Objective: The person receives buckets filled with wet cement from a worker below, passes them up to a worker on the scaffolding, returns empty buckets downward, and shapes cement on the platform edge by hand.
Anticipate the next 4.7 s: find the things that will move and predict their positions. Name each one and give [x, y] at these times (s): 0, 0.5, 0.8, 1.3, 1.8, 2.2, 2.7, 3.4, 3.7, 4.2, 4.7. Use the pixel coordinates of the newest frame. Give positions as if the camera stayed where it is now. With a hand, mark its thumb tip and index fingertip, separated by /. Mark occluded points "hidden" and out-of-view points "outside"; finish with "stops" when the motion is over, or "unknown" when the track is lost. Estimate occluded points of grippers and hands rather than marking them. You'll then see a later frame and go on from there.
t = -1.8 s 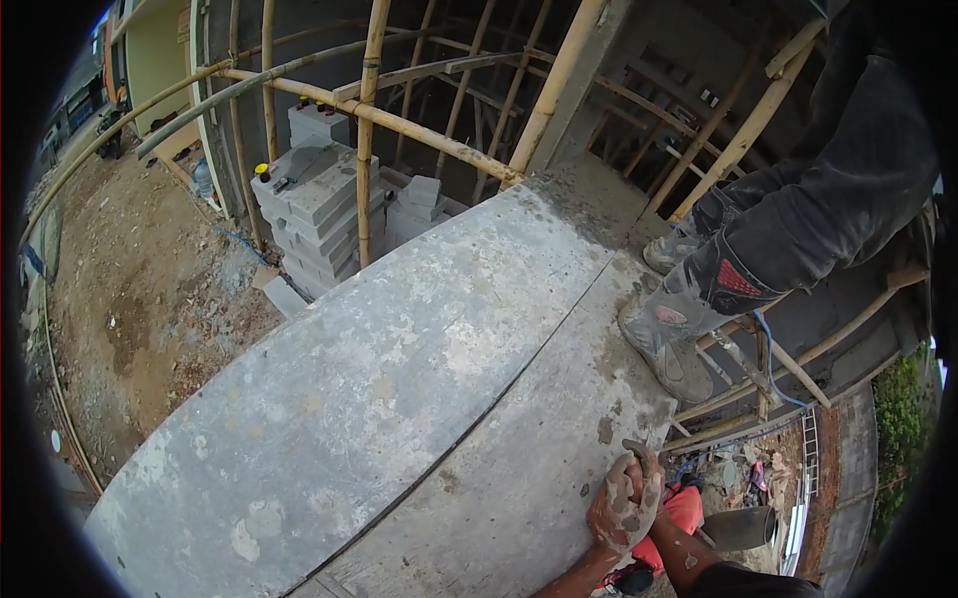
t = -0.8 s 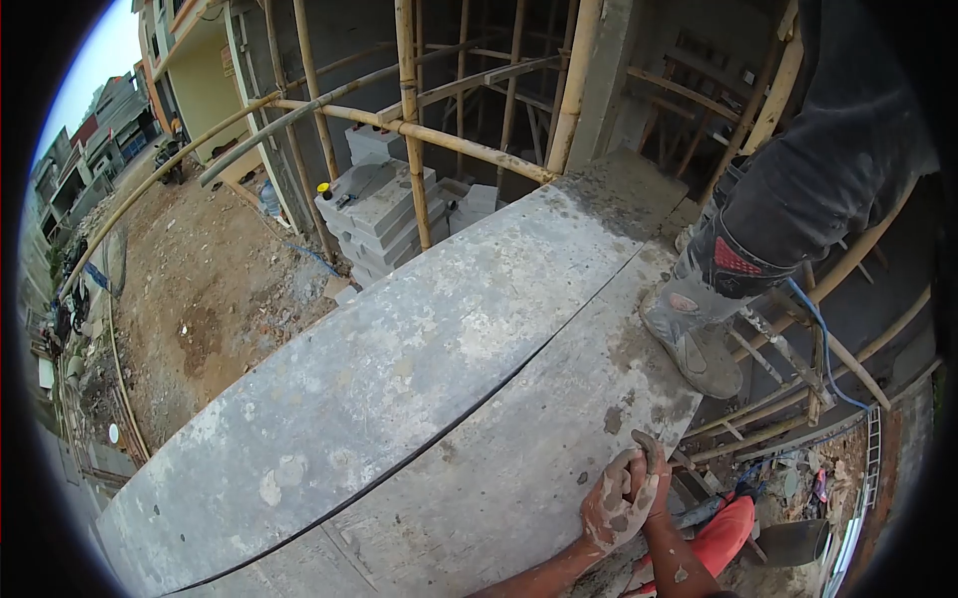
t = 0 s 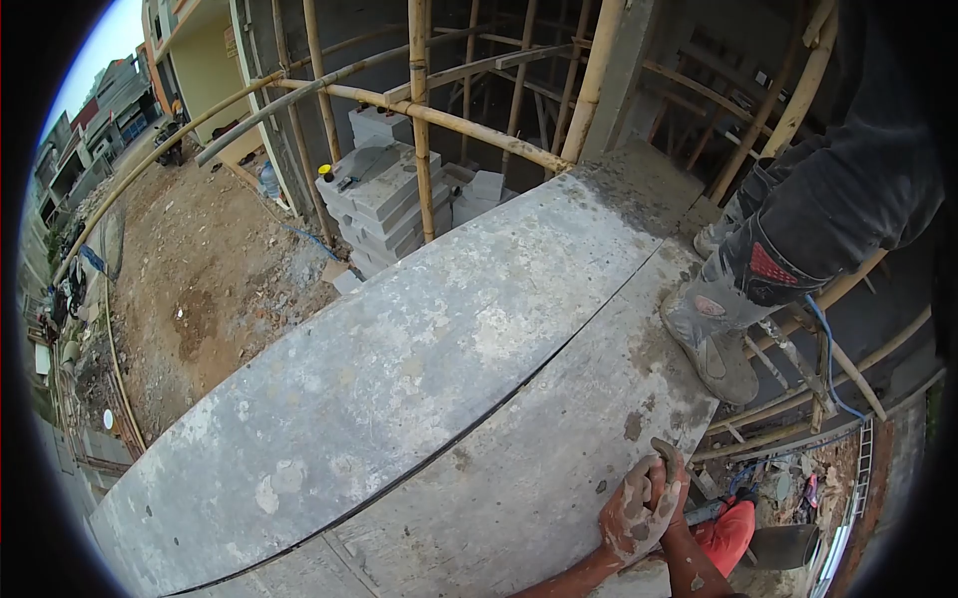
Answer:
left hand: [678, 483]/[656, 456] [678, 491]/[655, 464] [693, 497]/[674, 469] [694, 511]/[696, 480] [666, 502]/[680, 469] [681, 510]/[696, 480] [728, 581]/[747, 556] [688, 556]/[697, 542] [686, 549]/[691, 534] [683, 544]/[685, 530] [665, 583]/[669, 568]
right hand: [660, 462]/[659, 445] [676, 463]/[672, 446] [710, 543]/[709, 531] outside outside outside outside outside outside outside outside

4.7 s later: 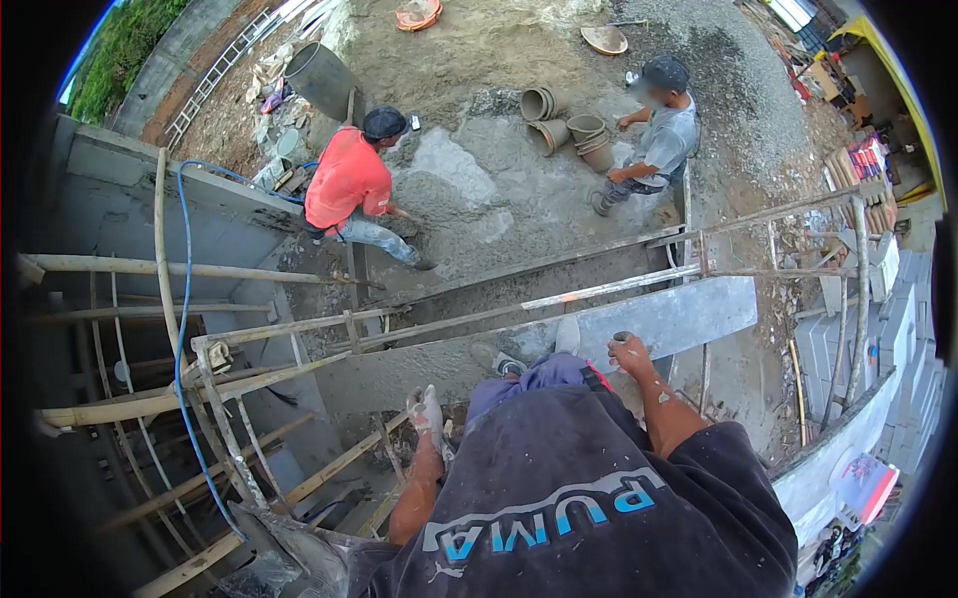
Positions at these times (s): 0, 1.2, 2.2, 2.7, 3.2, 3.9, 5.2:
left hand: [428, 389]/[417, 390] [430, 395]/[424, 398] [437, 391]/[433, 394] [440, 391]/[435, 393] [441, 396]/[437, 398] [440, 402]/[435, 404] [438, 407]/[435, 408]

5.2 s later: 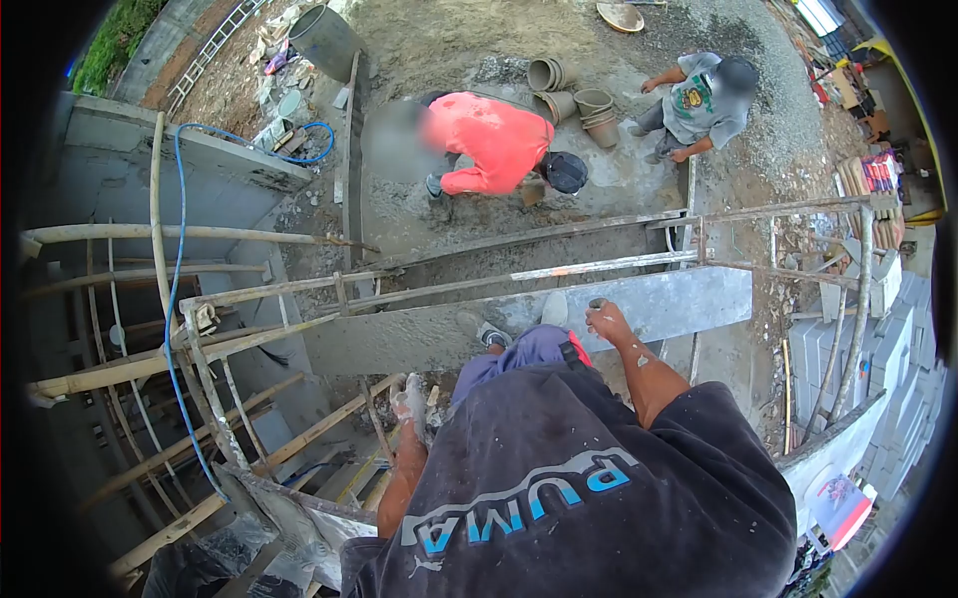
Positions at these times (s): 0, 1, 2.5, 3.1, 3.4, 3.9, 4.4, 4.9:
left hand: [411, 376]/[409, 377] [408, 384]/[407, 386] [406, 393]/[406, 396] [407, 397]/[406, 399] [407, 395]/[407, 398] [405, 382]/[403, 386] [406, 384]/[403, 386] [405, 390]/[402, 392]
right hand: [588, 312]/[590, 310] [580, 314]/[580, 313] [573, 312]/[575, 311] [573, 314]/[574, 311] [572, 310]/[573, 305] stops

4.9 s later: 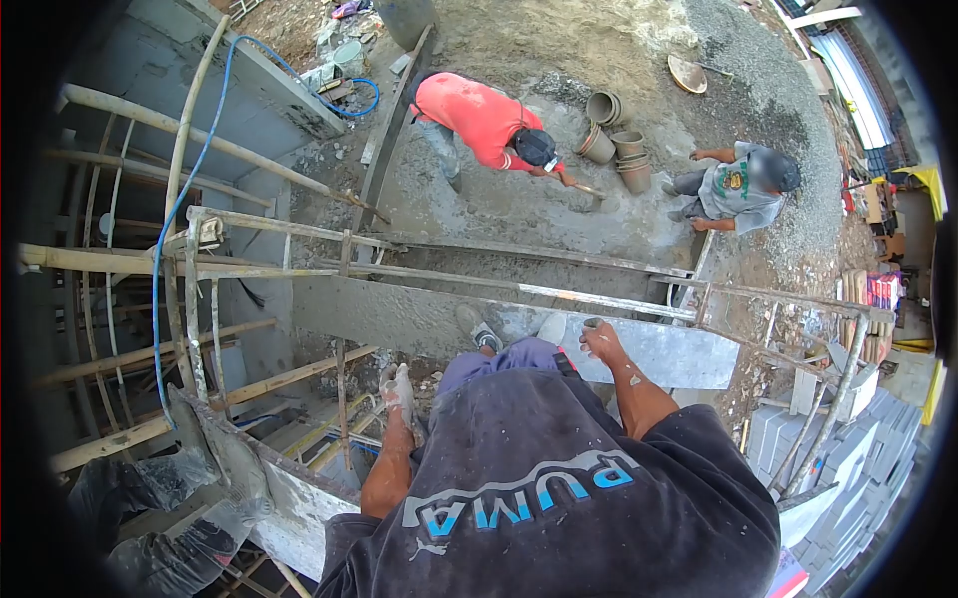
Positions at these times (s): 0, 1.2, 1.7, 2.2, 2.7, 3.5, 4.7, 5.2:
left hand: [403, 366]/[397, 367] [401, 364]/[396, 366] [401, 365]/[397, 367] [403, 368]/[398, 371] [400, 367]/[396, 369] [401, 366]/[396, 368] [368, 329]/[367, 332] [357, 324]/[354, 327]
right hand: [584, 329]/[585, 326] [581, 324]/[581, 322] [580, 326]/[581, 324] [577, 326]/[578, 324] [575, 325]/[576, 323] [575, 323]/[575, 323] [559, 317]/[561, 314] [537, 317]/[541, 314]

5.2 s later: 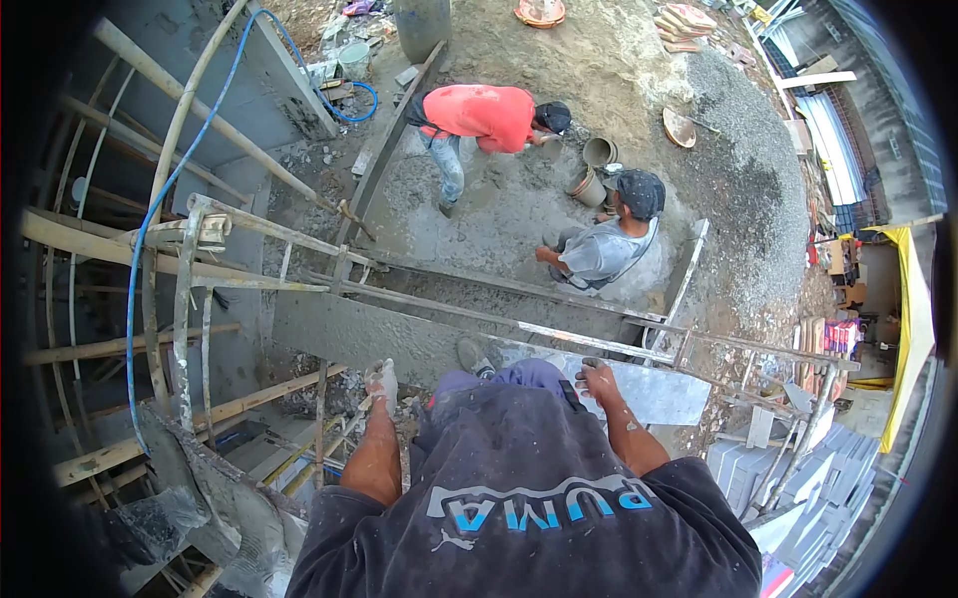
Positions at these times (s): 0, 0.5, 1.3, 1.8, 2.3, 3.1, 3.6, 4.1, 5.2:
right hand: [584, 366]/[583, 363] [575, 355]/[573, 354] [571, 357]/[569, 353] [567, 355]/[566, 350] [570, 358]/[568, 354] [572, 363]/[571, 357] [573, 365]/[571, 360] [578, 371]/[576, 365] [597, 348]/[594, 345]

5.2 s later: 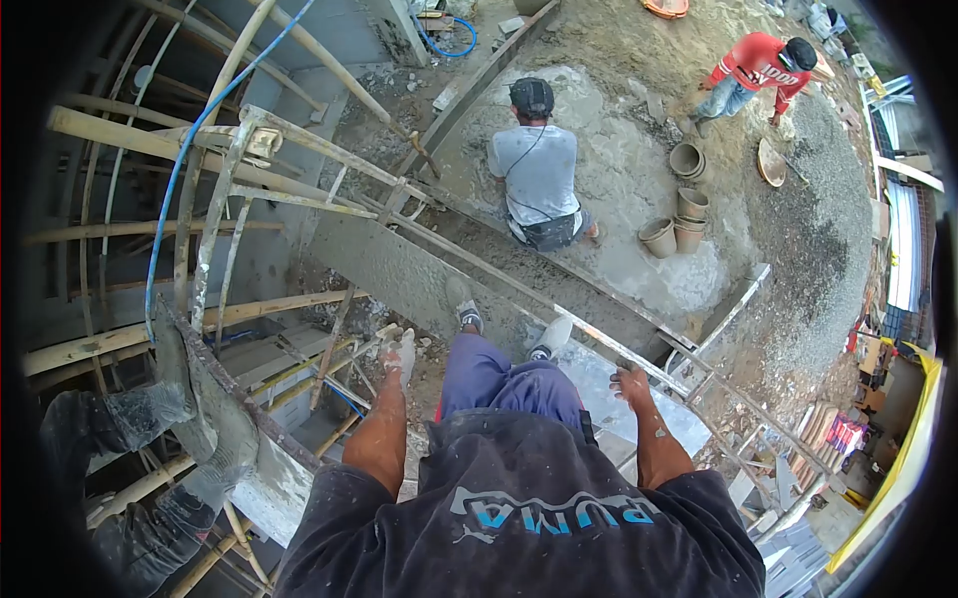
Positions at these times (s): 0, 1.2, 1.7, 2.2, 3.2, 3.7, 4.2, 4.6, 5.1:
cement-coated orange bucket with wire handle: hidden [476, 196] [440, 236] [194, 463] hidden hidden hidden hidden hidden
left hand: [409, 330]/[404, 333] [459, 212]/[458, 210] [431, 259]/[425, 259] [103, 446]/[109, 477] [220, 160]/[192, 76] [412, 315]/[414, 326] [398, 321]/[402, 330] [408, 326]/[411, 334] [402, 331]/[406, 337]
right hand: [619, 370]/[617, 365] [513, 382]/[511, 385] [532, 373]/[533, 372] [388, 363]/[368, 349] [609, 342]/[611, 348] [612, 355]/[609, 361] [607, 339]/[606, 350] [603, 347]/[603, 349] [596, 342]/[597, 343]

